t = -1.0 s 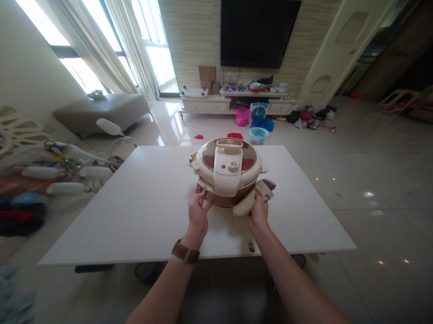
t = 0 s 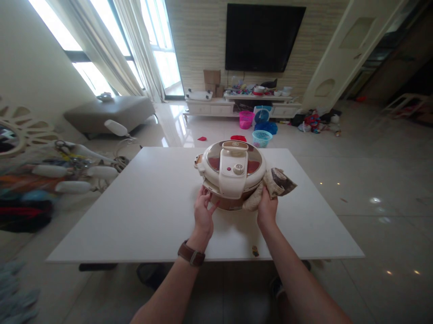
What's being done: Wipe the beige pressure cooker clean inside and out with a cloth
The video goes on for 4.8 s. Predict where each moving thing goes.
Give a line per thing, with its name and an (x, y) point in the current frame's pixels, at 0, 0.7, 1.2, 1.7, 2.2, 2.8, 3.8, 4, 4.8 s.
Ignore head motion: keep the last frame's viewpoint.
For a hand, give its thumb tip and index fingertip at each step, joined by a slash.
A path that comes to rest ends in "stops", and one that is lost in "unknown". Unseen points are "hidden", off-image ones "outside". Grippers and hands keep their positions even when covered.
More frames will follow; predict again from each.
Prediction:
beige patterned cloth: (273, 186) (268, 183) (271, 184) (265, 174) (256, 173) (218, 168) (224, 227) (221, 217) (165, 190)
left hand: (209, 195)/(207, 183) (212, 196)/(208, 182) (214, 197)/(208, 182) (216, 196)/(210, 181) (214, 195)/(214, 180) (168, 189)/(166, 185) unknown
right hand: (264, 186)/(264, 184) (250, 194)/(254, 182) (264, 183)/(268, 178) (250, 189)/(257, 175) (247, 186)/(249, 178) (212, 189)/(204, 176) (240, 194)/(236, 194) (238, 194)/(237, 191) (251, 201)/(256, 192)

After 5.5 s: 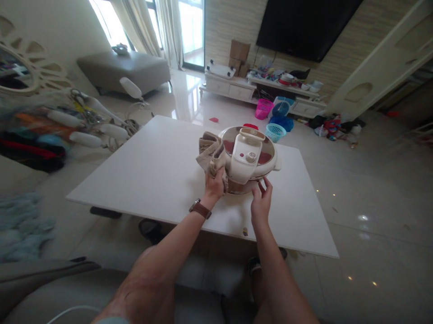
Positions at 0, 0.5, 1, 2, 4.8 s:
beige patterned cloth: (212, 156) (219, 158) (219, 159) (217, 157) (228, 191)
left hand: (222, 166)/(221, 156) (231, 177)/(232, 166) (233, 177)/(233, 163) (231, 173)/(231, 165) (226, 189)/(228, 188)

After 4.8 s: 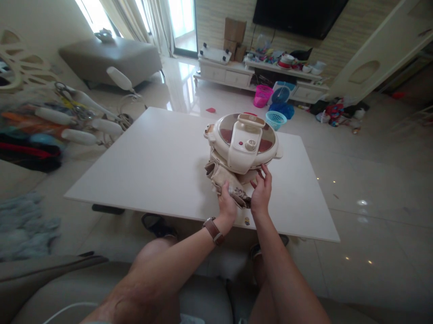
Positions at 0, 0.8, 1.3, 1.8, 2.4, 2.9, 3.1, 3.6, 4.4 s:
beige patterned cloth: (227, 182) hidden hidden (194, 148) (217, 143) (217, 149) (211, 148) (212, 148) (230, 162)
right hand: (259, 176)/(262, 165) (260, 175)/(262, 164) (259, 176)/(262, 164) (259, 175)/(262, 164) (259, 176)/(262, 166) (259, 175)/(262, 165) (259, 175)/(262, 165) (258, 175)/(262, 165) (277, 173)/(272, 167)

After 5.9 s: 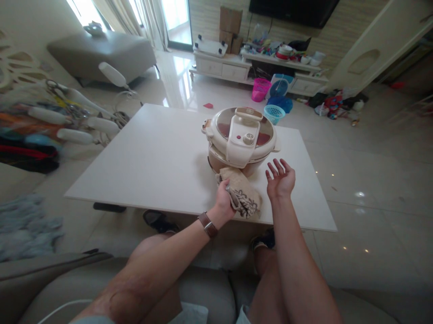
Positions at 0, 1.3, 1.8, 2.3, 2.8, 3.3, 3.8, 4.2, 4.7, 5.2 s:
beige pressure cooker: (240, 142) (232, 140) (220, 142) (222, 144) (223, 144) (223, 143) (241, 144) (239, 143) (246, 138) (246, 138)
beige patterned cloth: (240, 192) (206, 173) (185, 166) (202, 177) (204, 177) (203, 173) (211, 162) (206, 157) (211, 169) (229, 135)
left hand: (229, 179)/(238, 178) (191, 160)/(203, 156) (181, 161)/(188, 154) (206, 174)/(204, 169) (212, 175)/(208, 170) (212, 170)/(208, 165) (217, 158)/(216, 154) (211, 154)/(209, 149) (208, 162)/(213, 160) (239, 164)/(244, 148)
right hand: (287, 165)/(281, 160) (287, 167)/(273, 160) (262, 168)/(257, 169) (263, 158)/(260, 161) (259, 157)/(256, 159) (258, 158)/(256, 166) (263, 167)/(260, 173) (245, 164)/(240, 170) (243, 177)/(240, 183) (248, 184)/(246, 190)

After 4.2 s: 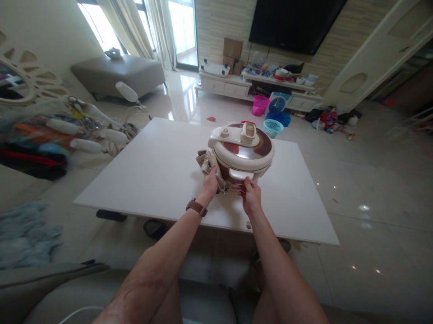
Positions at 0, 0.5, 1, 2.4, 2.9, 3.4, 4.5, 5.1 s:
beige pressure cooker: (242, 157) (248, 150) stops
beige patterned cloth: (210, 168) (214, 180) (233, 149) (217, 139) (210, 167) (208, 169) (234, 161) (224, 164)
left hand: (216, 165)/(214, 161) (212, 173)/(216, 171) (241, 176)/(246, 160) (227, 156)/(224, 146) (213, 171)/(213, 168) (209, 167)/(211, 164) (246, 184)/(251, 165) (230, 188)/(237, 171)
right hand: (247, 176)/(242, 180) (245, 187)/(242, 193) (250, 195)/(247, 201) (254, 191)/(251, 195) (262, 183)/(259, 182) (262, 177)/(260, 176) unknown

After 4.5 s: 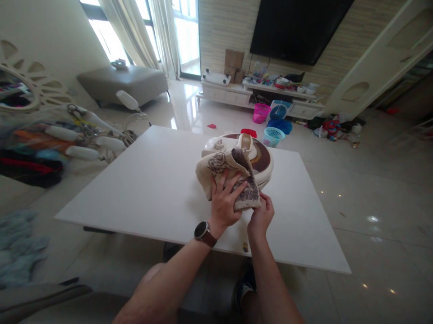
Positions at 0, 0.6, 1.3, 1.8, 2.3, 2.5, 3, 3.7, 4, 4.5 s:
beige patterned cloth: (229, 176) (218, 180) (223, 184) (203, 179) (201, 181) (201, 182) (202, 183) (215, 199) (233, 211) (229, 211)
left hand: (242, 204)/(248, 182) (224, 206)/(232, 188) (232, 209)/(238, 190) (210, 185)/(207, 175) (206, 180)/(207, 177) (206, 181)/(208, 179) (209, 184)/(211, 181) (227, 203)/(228, 201) (242, 213)/(242, 211) unknown

